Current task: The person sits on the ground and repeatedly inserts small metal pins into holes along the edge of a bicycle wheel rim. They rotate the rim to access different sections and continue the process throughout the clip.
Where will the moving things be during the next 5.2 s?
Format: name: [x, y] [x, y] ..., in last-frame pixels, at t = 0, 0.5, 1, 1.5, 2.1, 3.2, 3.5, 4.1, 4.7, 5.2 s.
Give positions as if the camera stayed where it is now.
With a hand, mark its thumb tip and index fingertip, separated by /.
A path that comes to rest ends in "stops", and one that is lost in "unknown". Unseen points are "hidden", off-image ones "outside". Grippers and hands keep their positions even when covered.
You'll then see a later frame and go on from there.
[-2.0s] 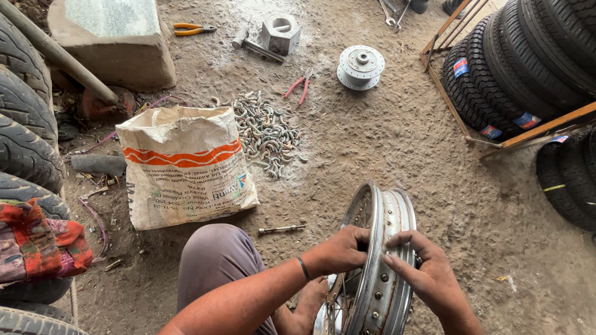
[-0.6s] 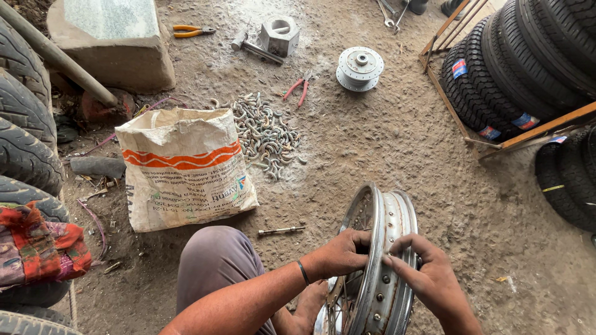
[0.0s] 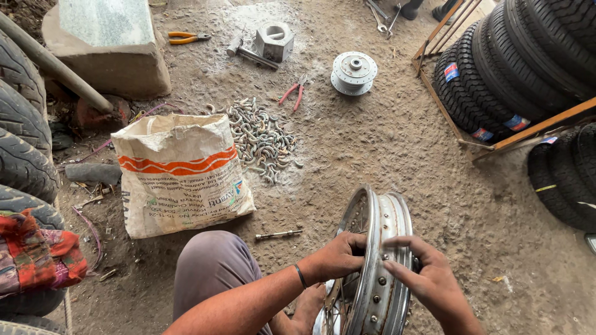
silver spoked wheel rim: [370, 265] [379, 267] [373, 271] [376, 269] [374, 264] [368, 284] [393, 279] [368, 274] [347, 267] [350, 262]
left hand: [378, 263]/[386, 255] [381, 261]/[389, 256] [372, 262]/[380, 256] [373, 263]/[381, 258] [379, 265]/[387, 257] [355, 240]/[352, 234] [365, 266]/[381, 267] [362, 269]/[363, 264] [339, 249]/[348, 249] [346, 252]/[356, 244]
right hand: [388, 264]/[386, 251] [393, 259]/[395, 253] [386, 263]/[384, 251] [385, 261]/[381, 253] [387, 265]/[391, 257] [395, 278]/[397, 266] [416, 278]/[424, 276] [415, 253]/[413, 254] [384, 248]/[373, 251] [372, 273]/[365, 274]

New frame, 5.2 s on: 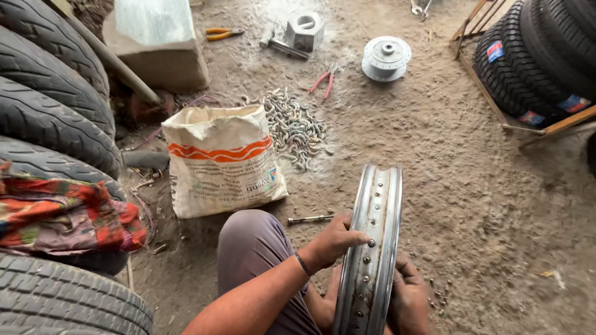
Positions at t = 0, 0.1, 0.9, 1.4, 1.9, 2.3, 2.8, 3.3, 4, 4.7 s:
silver spoked wheel rim: [371, 249] [369, 248] [374, 238] [372, 235] [369, 239] [360, 240] [370, 246] [373, 247] [381, 256] [416, 260]
small metal screwdriver tool: hidden hidden hidden hidden hidden hidden hidden [405, 244] [432, 248] [490, 237]
left hand: [366, 238]/[377, 231] [366, 238]/[376, 230] [369, 249]/[378, 241] [369, 241]/[380, 233] [367, 241]/[378, 232] [358, 240]/[370, 225] [369, 243]/[377, 233] [370, 241]/[381, 234] [384, 238]/[386, 239] [431, 242]/[442, 243]
right hand: [393, 262]/[386, 263] [393, 266]/[389, 264] [416, 216]/[410, 221] [408, 249]/[415, 248] [389, 278]/[396, 273] [499, 264]/[488, 227] [389, 279]/[390, 265] [410, 227]/[408, 222] [422, 245]/[422, 244] [474, 228]/[477, 225]

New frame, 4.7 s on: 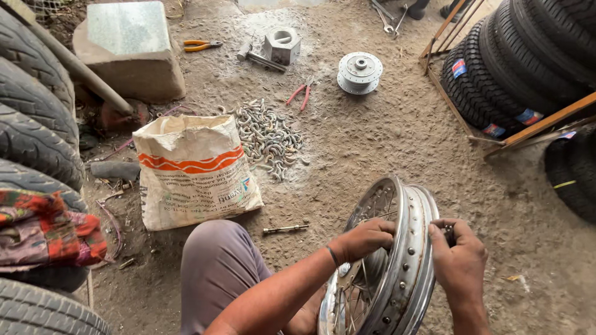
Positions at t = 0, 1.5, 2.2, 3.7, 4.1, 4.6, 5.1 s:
silver spoked wheel rim: [384, 261] [384, 246] [386, 249] [388, 244] [388, 247] [391, 225] [393, 210]
small metal screwdriver tool: [449, 234] outside [441, 226] [459, 225] [467, 226] outside hidden
left hand: [398, 243]/[408, 243] [394, 239]/[400, 231] [394, 244]/[401, 236] [398, 236]/[394, 226] [399, 238]/[396, 226] [390, 234]/[391, 225] [387, 237]/[386, 230]
right hand: [435, 227]/[438, 224] outside [422, 219]/[429, 209] [438, 225]/[439, 215] [448, 226]/[448, 216] outside outside

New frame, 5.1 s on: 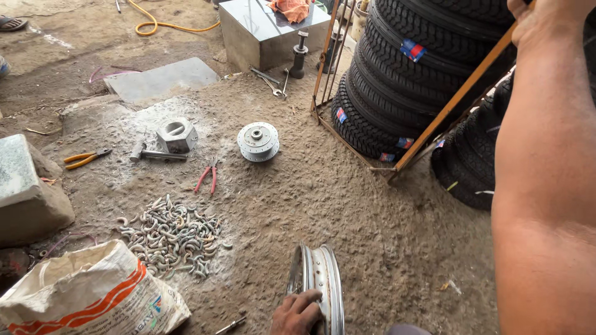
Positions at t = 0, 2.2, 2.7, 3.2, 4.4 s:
silver spoked wheel rim: [317, 290] [305, 283] [309, 298] outside [308, 322]
small metal screwdriver tool: hidden hidden [363, 232] [395, 274] [391, 283]
left hand: [318, 324]/[314, 317] [328, 304]/[325, 294] [325, 307]/[327, 297] outside outside

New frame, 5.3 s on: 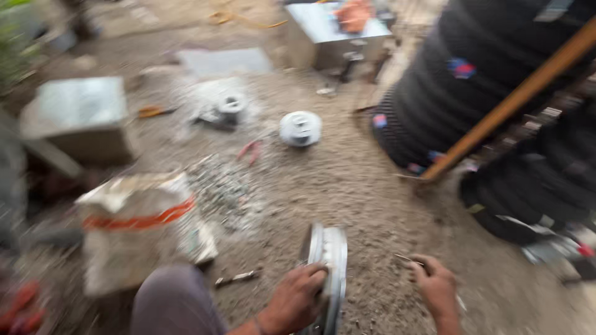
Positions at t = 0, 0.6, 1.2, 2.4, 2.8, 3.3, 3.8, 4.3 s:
silver spoked wheel rim: [325, 277] [315, 276] [306, 282] [313, 294] [312, 293] [311, 293] [313, 292] [318, 290]
small metal screwdriver tool: [410, 261] [422, 258] hidden hidden hidden hidden [429, 282] [420, 282]
left hand: [322, 301]/[321, 286] [323, 302]/[318, 291] [316, 315]/[315, 302] [323, 309]/[318, 302] stops
right hand: [413, 265]/[411, 260] [431, 257]/[434, 254] [427, 240]/[428, 248] [416, 269]/[413, 260] [421, 272]/[418, 264] [423, 274]/[420, 265] [420, 280]/[449, 257] [407, 285]/[445, 271]

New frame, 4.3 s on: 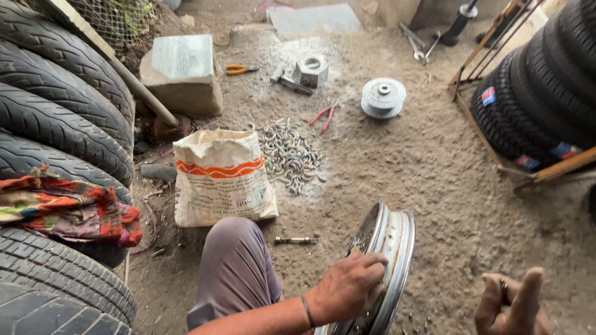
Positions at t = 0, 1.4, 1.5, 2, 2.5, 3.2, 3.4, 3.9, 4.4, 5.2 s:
silver spoked wheel rim: [375, 270] [384, 268] [381, 270] [376, 277] [372, 281] [374, 283] [375, 283] [376, 284] [377, 284] [370, 273]
small metal screwdriver tool: [504, 290] [506, 290] [498, 291] [500, 282] [514, 289] [516, 293] [517, 293] [521, 293] [526, 291] [452, 319]
left hand: [378, 289]/[377, 280] [377, 287]/[376, 275] [374, 289]/[376, 276] [374, 282]/[372, 273] [380, 287]/[376, 277] [380, 287]/[379, 279] [381, 289]/[381, 279] [379, 288]/[379, 277] [380, 288]/[378, 277] [438, 301]/[448, 288]
right hand: [484, 290]/[545, 286] [489, 280]/[510, 261] [490, 278]/[511, 260] [485, 271]/[498, 252] [501, 278]/[506, 262] [503, 277]/[506, 263] [504, 277]/[505, 264] [507, 277]/[508, 264] [510, 276]/[511, 263] [451, 282]/[438, 282]

